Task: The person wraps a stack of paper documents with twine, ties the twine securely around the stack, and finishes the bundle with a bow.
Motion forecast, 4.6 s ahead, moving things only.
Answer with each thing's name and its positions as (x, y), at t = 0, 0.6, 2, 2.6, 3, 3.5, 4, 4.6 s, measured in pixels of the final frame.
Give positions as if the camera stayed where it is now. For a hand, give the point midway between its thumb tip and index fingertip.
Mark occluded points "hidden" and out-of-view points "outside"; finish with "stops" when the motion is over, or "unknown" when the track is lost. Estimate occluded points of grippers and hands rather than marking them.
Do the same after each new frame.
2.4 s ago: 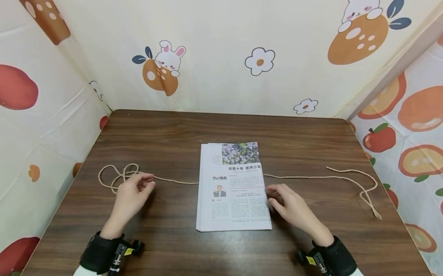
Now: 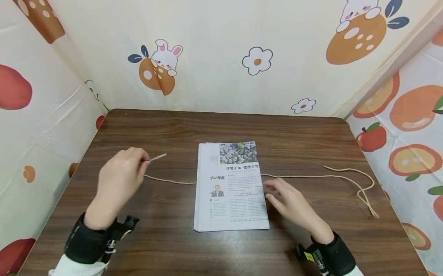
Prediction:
beige twine: (264, 175) (216, 162) (244, 170) (244, 177) (239, 184) (253, 192) stops
left hand: (144, 162) (208, 165) (217, 177) (186, 185) (181, 190) (182, 193) (189, 199) (192, 210)
right hand: (267, 192) (254, 180) (270, 163) (322, 143) (338, 133) (351, 128) (326, 139) (289, 165)

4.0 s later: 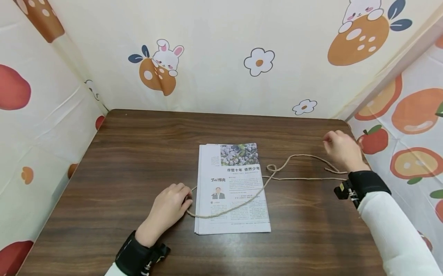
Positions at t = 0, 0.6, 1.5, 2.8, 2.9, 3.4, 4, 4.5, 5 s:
beige twine: (254, 197) (255, 197) (251, 189) (260, 176) (260, 176) (262, 179) (271, 186) stops
left hand: (190, 201) (192, 213) (198, 206) (212, 191) (212, 191) (213, 196) (212, 201) (208, 202) (208, 204)
right hand: (328, 142) (290, 167) (294, 167) (323, 162) (323, 163) (316, 164) (343, 174) (359, 183) (354, 176)

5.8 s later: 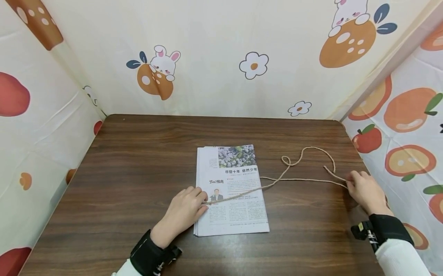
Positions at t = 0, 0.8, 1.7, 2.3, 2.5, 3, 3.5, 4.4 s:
beige twine: (269, 186) (268, 186) (267, 186) (268, 170) (268, 170) (265, 182) stops
left hand: (206, 206) (207, 203) (247, 182) (248, 188) (248, 187) (244, 178) (242, 176) (224, 167)
right hand: (351, 183) (335, 168) (273, 172) (255, 187) (254, 188) (277, 184) (279, 208) (283, 201)

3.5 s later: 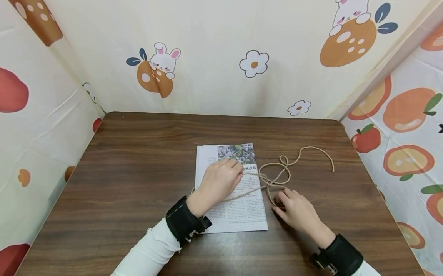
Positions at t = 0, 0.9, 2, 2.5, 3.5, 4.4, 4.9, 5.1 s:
beige twine: (264, 182) (261, 182) (232, 178) (229, 183) (239, 186) (238, 187) (235, 182) (235, 180)
left hand: (241, 174) (224, 165) (161, 177) (160, 182) (214, 201) (217, 192) (214, 178) (212, 176)
right hand: (278, 207) (282, 200) (240, 179) (236, 186) (251, 181) (252, 184) (238, 201) (230, 200)

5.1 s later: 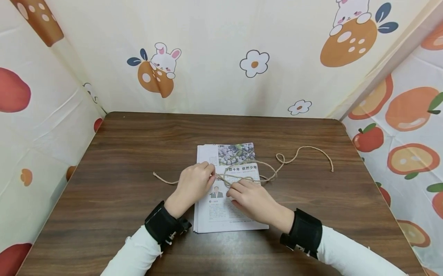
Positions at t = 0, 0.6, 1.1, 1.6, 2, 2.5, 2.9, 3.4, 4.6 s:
beige twine: (235, 179) (235, 168) (233, 171) (240, 174) (241, 177) (242, 177) (241, 178) (239, 182) (234, 182)
left hand: (212, 176) (211, 172) (207, 172) (201, 169) (198, 167) (196, 166) (197, 164) (206, 174) (228, 205)
right hand: (231, 200) (223, 180) (229, 184) (247, 198) (260, 205) (267, 207) (261, 208) (246, 212) (242, 194)

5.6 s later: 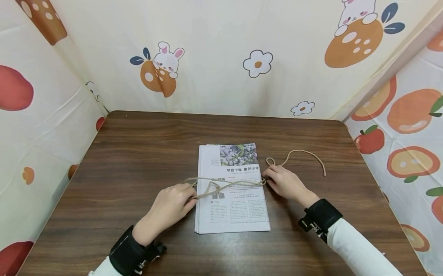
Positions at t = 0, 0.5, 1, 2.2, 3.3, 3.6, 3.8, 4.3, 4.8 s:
left hand: (195, 202) (176, 201) (149, 192) (167, 179) (169, 186) (156, 185) (151, 183) (159, 184) (184, 188)
right hand: (267, 180) (274, 177) (283, 171) (277, 173) (274, 174) (279, 172) (280, 172) (274, 173) (263, 175)

